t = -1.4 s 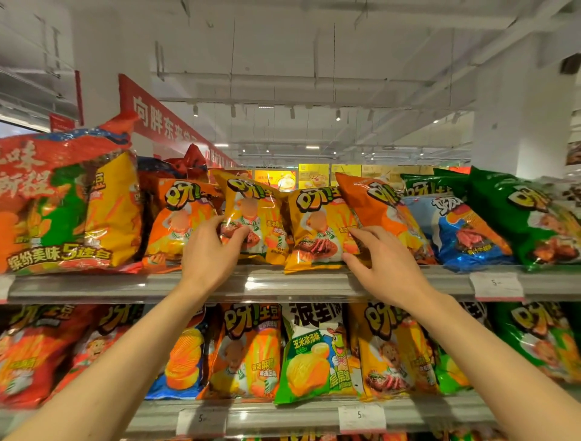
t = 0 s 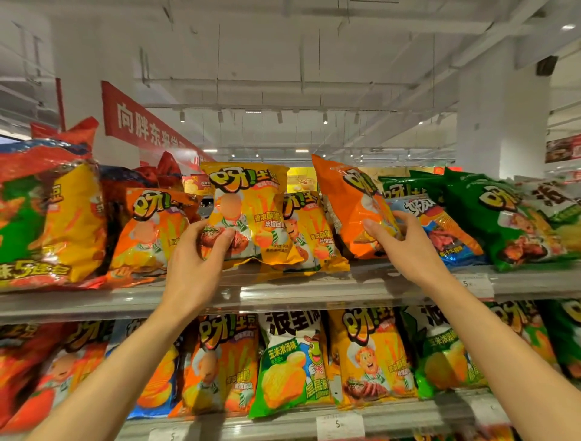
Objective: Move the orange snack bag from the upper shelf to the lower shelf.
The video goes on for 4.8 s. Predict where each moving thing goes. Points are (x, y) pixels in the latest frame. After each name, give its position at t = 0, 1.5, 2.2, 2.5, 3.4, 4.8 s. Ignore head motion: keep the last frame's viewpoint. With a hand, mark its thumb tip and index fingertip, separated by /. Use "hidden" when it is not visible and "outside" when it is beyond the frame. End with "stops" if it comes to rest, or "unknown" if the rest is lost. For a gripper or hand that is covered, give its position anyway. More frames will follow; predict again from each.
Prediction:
yellow snack bag: (250, 214) (103, 208) (119, 207) (172, 197) (368, 213) (352, 225)
orange snack bag: (356, 207) (210, 216) (215, 233) (227, 233) stops
yellow snack bag: (310, 232) (310, 232) (310, 232) (310, 232) (311, 227) (284, 230)
left hand: (228, 229)/(214, 219) (74, 240)/(52, 214) (83, 229)/(61, 207) (137, 214)/(120, 198) (321, 259)/(304, 225) (238, 257)/(229, 242)
right hand: (368, 220)/(389, 211) (197, 234)/(245, 204) (220, 244)/(243, 227) (238, 209)/(242, 214) (390, 219)/(395, 204) (365, 249)/(375, 237)

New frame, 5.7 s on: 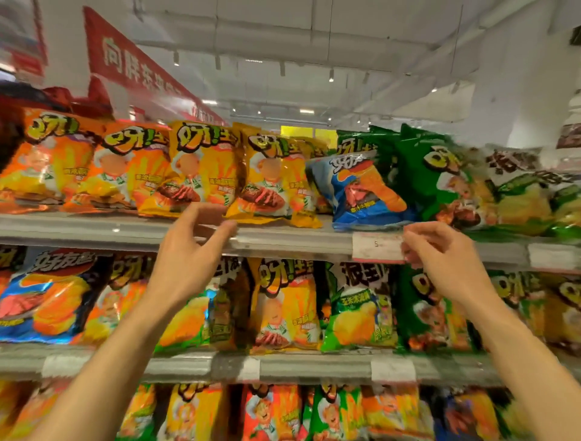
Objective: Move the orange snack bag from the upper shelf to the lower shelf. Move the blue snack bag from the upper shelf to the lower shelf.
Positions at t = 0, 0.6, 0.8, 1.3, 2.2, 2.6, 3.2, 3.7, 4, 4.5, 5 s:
blue chip bag: (361, 191) (361, 191) (361, 191) (356, 189) (362, 171) (400, 178) (503, 256) outside outside outside outside
left hand: (233, 218)/(229, 212) (304, 191)/(291, 177) (301, 194)/(288, 179) (299, 195)/(288, 179) (292, 188)/(286, 175) (287, 196)/(276, 177) (343, 275)/(331, 254) (478, 263)/(458, 244) (524, 273)/(506, 250) (577, 281)/(557, 254) outside
right hand: (406, 229)/(404, 228) (410, 222)/(410, 217) (397, 191)/(399, 189) (362, 177)/(374, 201) (372, 162)/(373, 175) (417, 173)/(414, 188) (537, 271)/(507, 257) outside outside outside outside

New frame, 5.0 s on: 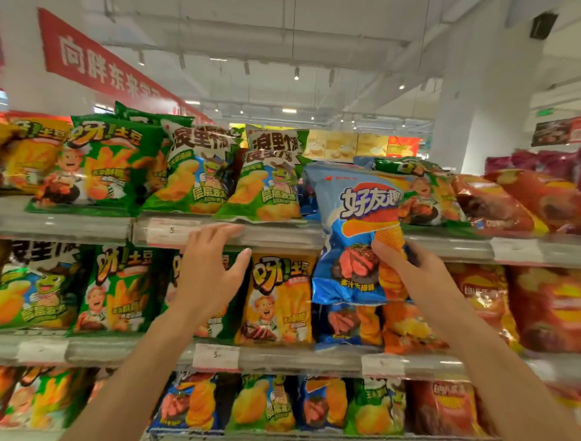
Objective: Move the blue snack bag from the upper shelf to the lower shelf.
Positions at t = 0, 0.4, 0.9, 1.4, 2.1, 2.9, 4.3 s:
blue chip bag: (359, 235) (370, 230) (364, 202) (347, 185) (329, 182) (374, 169) hidden
green snack bag: (419, 193) (419, 193) (419, 193) (413, 193) (403, 183) (486, 176) (430, 186)
left hand: (247, 252)/(242, 229) (299, 249)/(293, 228) (371, 193)/(361, 189) (365, 184)/(348, 173) (348, 176)/(342, 175) (401, 153)/(373, 158) (307, 245)/(291, 216)
right hand: (378, 240)/(371, 242) (428, 229)/(412, 224) (413, 200)/(407, 206) (439, 173)/(432, 188) (431, 178)/(441, 195) (542, 177)/(526, 191) (475, 203)/(475, 190)

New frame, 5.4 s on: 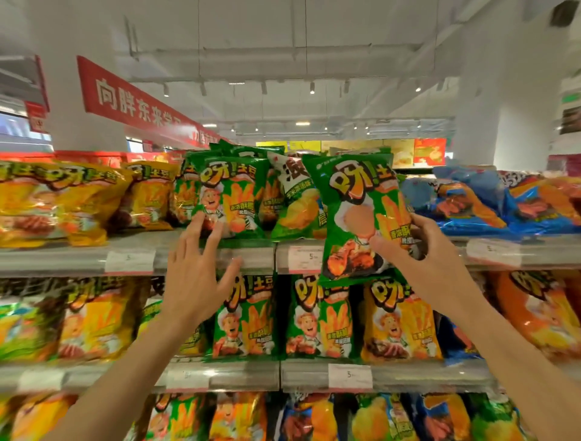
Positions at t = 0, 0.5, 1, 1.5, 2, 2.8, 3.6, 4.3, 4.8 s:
green snack bag: (363, 218) (301, 211) (204, 188) (117, 163) (144, 198) (148, 201) stops
left hand: (240, 258)/(222, 222) (183, 249)/(159, 211) (96, 230)/(84, 192) (79, 225)/(66, 191) (65, 222)/(64, 191) (130, 215)/(128, 181) (136, 226)/(130, 196) (189, 287)/(190, 269) (252, 376)/(253, 366)
right hand: (378, 238)/(398, 210) (305, 235)/(332, 209) (194, 209)/(241, 190) (102, 164)/(159, 168) (126, 207)/(181, 186) (192, 223)/(230, 188) (206, 238)/(231, 204) (297, 302)/(299, 291) (398, 395)/(391, 392)

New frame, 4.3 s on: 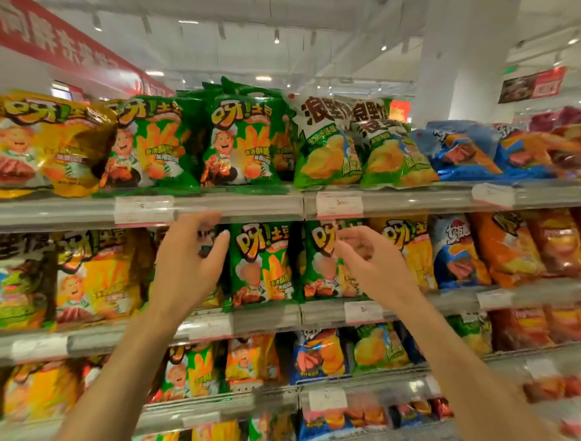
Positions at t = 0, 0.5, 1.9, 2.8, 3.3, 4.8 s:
orange snack bag: (508, 247) (508, 247) (508, 247) (529, 255) (511, 283) outside
left hand: (225, 234)/(222, 216) (296, 314)/(292, 306) (503, 260)/(487, 248) (536, 261)/(507, 251) (522, 297)/(476, 275) outside
right hand: (336, 243)/(335, 233) (417, 318)/(410, 316) (530, 254)/(524, 252) (553, 263)/(530, 259) (542, 298)/(512, 290) outside

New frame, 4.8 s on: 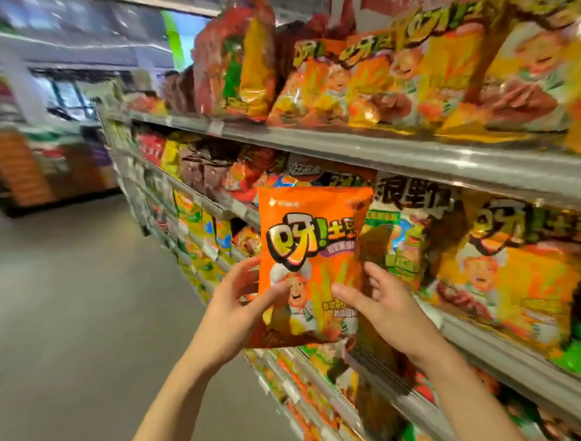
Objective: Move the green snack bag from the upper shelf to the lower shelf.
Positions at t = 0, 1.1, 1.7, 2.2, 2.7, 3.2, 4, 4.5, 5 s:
orange snack bag: (309, 266) (298, 223) (297, 222) (307, 196) (293, 190) (297, 188) stops
blue chip bag: (304, 173) (288, 183) (272, 183) (239, 178) (244, 186) (243, 192) (248, 220) (299, 265) (421, 311)
left hand: (288, 287)/(273, 258) (282, 190)/(274, 192) (260, 177)/(259, 175) (224, 174)/(224, 169) (232, 186)/(230, 180) (229, 191)/(232, 185) (235, 228)/(239, 221) (281, 276)/(282, 265) (388, 323)/(389, 297)
right hand: (335, 289)/(340, 270) (290, 214)/(310, 219) (293, 211)/(307, 214) (299, 179)/(330, 190) (276, 200)/(299, 184) (278, 203)/(300, 185) (308, 275)/(305, 270) (396, 349)/(386, 344) outside

